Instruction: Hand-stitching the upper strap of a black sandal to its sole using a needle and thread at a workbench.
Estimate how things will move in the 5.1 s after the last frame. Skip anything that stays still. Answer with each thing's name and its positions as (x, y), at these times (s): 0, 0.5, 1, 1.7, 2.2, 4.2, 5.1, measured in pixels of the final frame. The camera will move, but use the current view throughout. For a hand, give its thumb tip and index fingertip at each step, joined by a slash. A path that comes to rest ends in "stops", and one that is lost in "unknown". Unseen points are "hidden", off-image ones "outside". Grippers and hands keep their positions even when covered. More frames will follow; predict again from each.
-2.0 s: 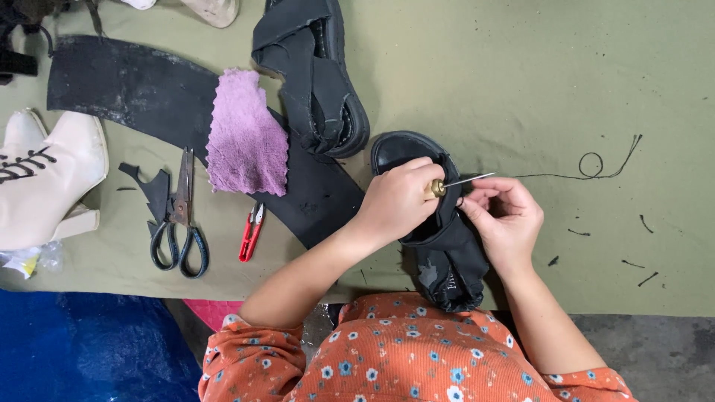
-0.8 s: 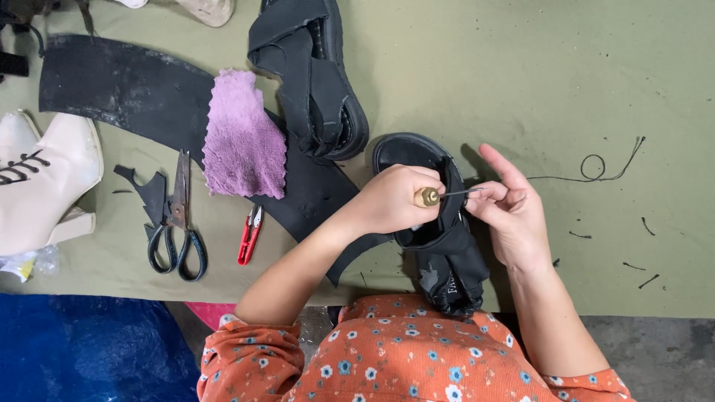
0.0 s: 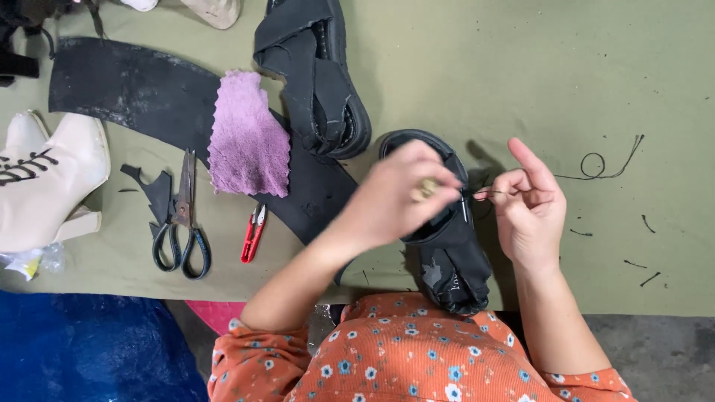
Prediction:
black strap sandal: (440, 227) (440, 227) (440, 227) (428, 230) (423, 238) (423, 242) (403, 235)
brass-collared stitching awl: (425, 190) (323, 182) (65, 295) (425, 150) (422, 169) (418, 175) (345, 250)
long black thread: (562, 176) (573, 178) (530, 180) (550, 178) (542, 166) (549, 248) (566, 245)
left hand: (451, 191)/(453, 180) (356, 228)/(359, 229) (116, 288)/(97, 275) (431, 161)/(427, 155) (429, 182)/(424, 184) (421, 190)/(428, 186) (370, 241)/(369, 216)
right hand: (496, 196)/(518, 144) (492, 186)/(510, 143) (505, 204)/(505, 187) (495, 199)/(503, 197) (490, 219)/(499, 221) (574, 220)/(569, 188) (406, 259)/(415, 239)

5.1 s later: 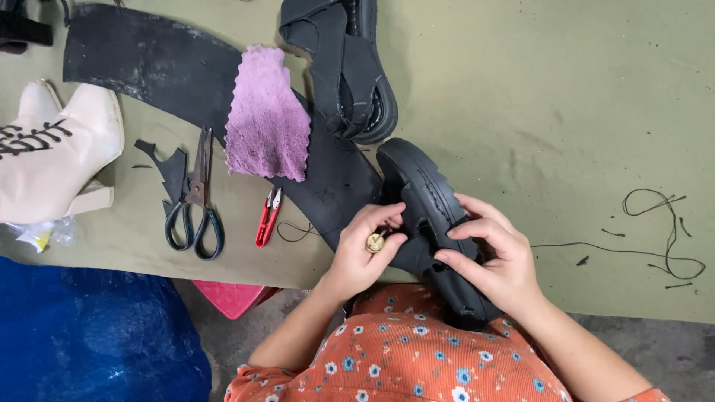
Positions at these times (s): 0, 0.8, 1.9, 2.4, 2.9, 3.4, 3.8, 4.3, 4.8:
black strap sandal: (436, 229) (442, 227) (447, 224) (449, 221) (447, 221) (428, 229) (433, 228) (451, 219) (457, 215)
brass-collared stitching awl: (375, 241) (392, 241) (410, 230) (400, 226) (388, 226) (366, 220) (370, 222) (368, 224) (333, 182)
left hand: (401, 233)/(402, 207) (421, 237)/(419, 231) (426, 224)/(424, 227) (411, 217)/(426, 209) (402, 222)/(428, 207) (384, 220)/(399, 215) (387, 222)/(406, 213) (379, 221)/(401, 198) (353, 199)/(332, 142)
right hand: (439, 254)/(451, 234) (448, 252)/(467, 245) (455, 248)/(486, 245) (456, 243)/(490, 235) (453, 239)/(486, 234) (428, 252)/(458, 249) (436, 252)/(466, 247) (472, 233)/(502, 198) (506, 228)/(497, 195)

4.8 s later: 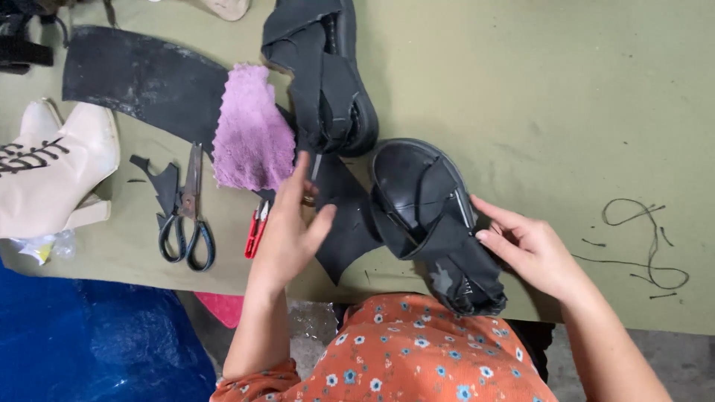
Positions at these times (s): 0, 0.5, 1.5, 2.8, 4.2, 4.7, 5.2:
brass-collared stitching awl: (308, 198) (385, 192) (407, 236) (405, 225) (403, 226) (403, 229) (411, 225)
long black thread: (620, 262) (595, 220) (582, 216) stops
left hand: (328, 214)/(307, 159) (401, 195)/(398, 153) (409, 249)/(418, 218) (405, 235)/(417, 199) (406, 238)/(400, 202) (406, 241)/(380, 236) (392, 236)/(384, 235)
right hand: (483, 239)/(475, 207) (643, 262)/(623, 217) (455, 270)/(446, 234) (447, 266)/(447, 230) (448, 266)/(448, 231) (448, 265)/(449, 235) (448, 265)/(454, 238)

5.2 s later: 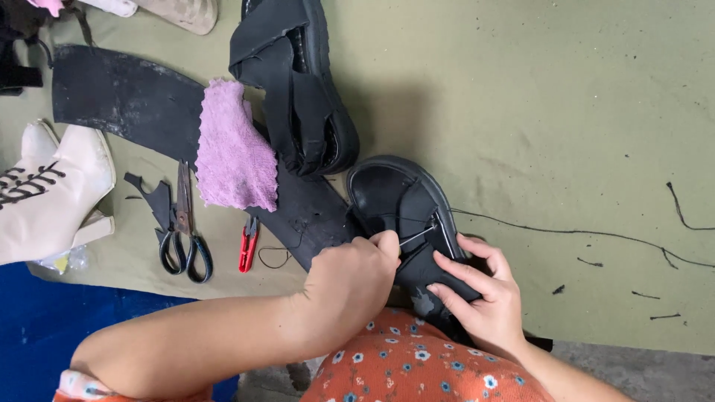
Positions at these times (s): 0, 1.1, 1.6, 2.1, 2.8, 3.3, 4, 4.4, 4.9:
black strap sandal: (416, 241) (420, 220) (424, 218) (425, 216) (425, 218) (428, 216) (429, 216) stops
brass-collared stitching awl: (394, 246) (402, 240) (408, 234) (408, 235) (414, 233) (415, 231) (416, 230) (418, 228) (425, 225)
left hand: (375, 257)/(366, 258) (405, 253)/(383, 248) (413, 243)/(389, 247) (418, 242)/(395, 252) (423, 240)/(399, 250) (422, 241)/(398, 244) (420, 245)/(399, 238) (420, 244)/(400, 237) (428, 240)/(406, 233)
right hand: (435, 285)/(440, 258) (440, 274)/(446, 253) stops

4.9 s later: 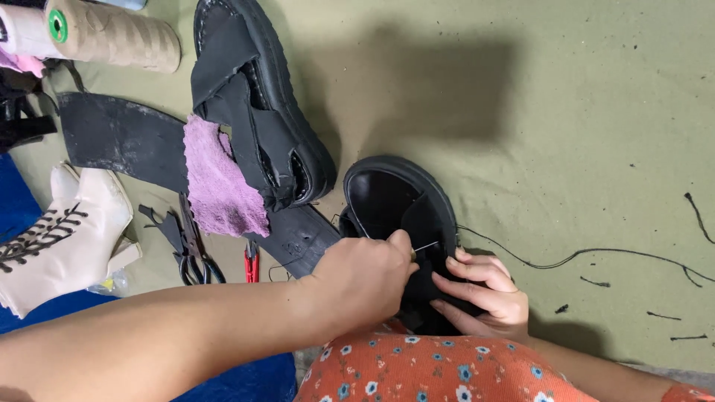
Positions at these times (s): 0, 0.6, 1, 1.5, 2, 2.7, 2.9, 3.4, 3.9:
black strap sandal: (418, 234) (423, 228) (421, 240) (409, 287) (398, 297) (403, 293) (406, 292) (405, 295) (403, 298)
brass-collared stitching awl: (410, 252) (425, 247) (419, 250) (386, 283) (376, 291) stops
long black thread: (585, 249) (585, 249) (585, 249) (585, 249) (550, 264) (528, 258) (599, 262) (597, 254) (599, 255)
left hand: (414, 268)/(390, 263) (428, 262)/(402, 258) (424, 265)/(396, 263) (384, 296)/(370, 288) (374, 299)/(358, 293) (377, 298)/(360, 289) (378, 296)/(360, 288) (379, 297)/(358, 293) (379, 299)/(356, 296)
right hand: (432, 300)/(438, 278) (433, 301)/(439, 280) (435, 299)/(438, 280) (451, 363)/(444, 353) (483, 306)/(479, 308) (474, 297)/(459, 279) (436, 304)/(432, 294) (437, 303)/(435, 295) (437, 322)/(449, 310)

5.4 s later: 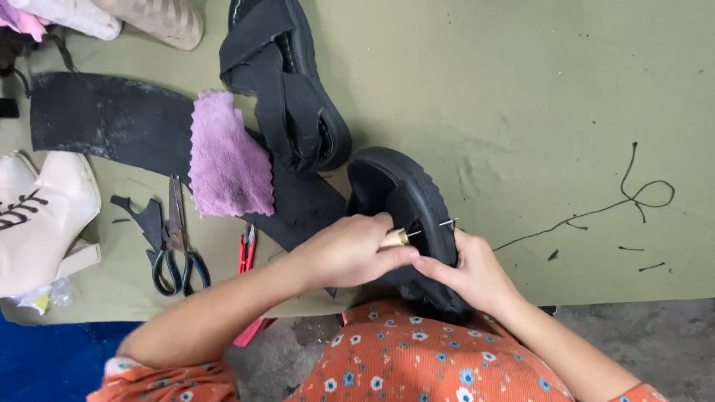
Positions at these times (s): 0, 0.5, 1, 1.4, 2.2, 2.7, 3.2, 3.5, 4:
black strap sandal: (416, 229) (413, 228) (401, 235) (405, 235) (408, 237) (407, 240) (414, 242) stops
brass-collared stitching awl: (398, 237) (402, 236) (386, 248) (394, 249) (383, 255) (389, 255) (404, 249) stops
left hand: (410, 245)/(388, 239) (404, 249)/(389, 240) (388, 237)/(375, 270) (397, 262)/(387, 227) (380, 266)/(396, 222) (392, 269)/(398, 220) (400, 261)/(411, 230) stops
right hand: (415, 261)/(433, 256) (423, 263)/(436, 258) (418, 269)/(433, 263) (426, 270)/(437, 266) (429, 269)/(439, 263) (423, 271)/(438, 266) (430, 269)/(465, 231) (432, 267)/(459, 260) (435, 263)/(453, 228)

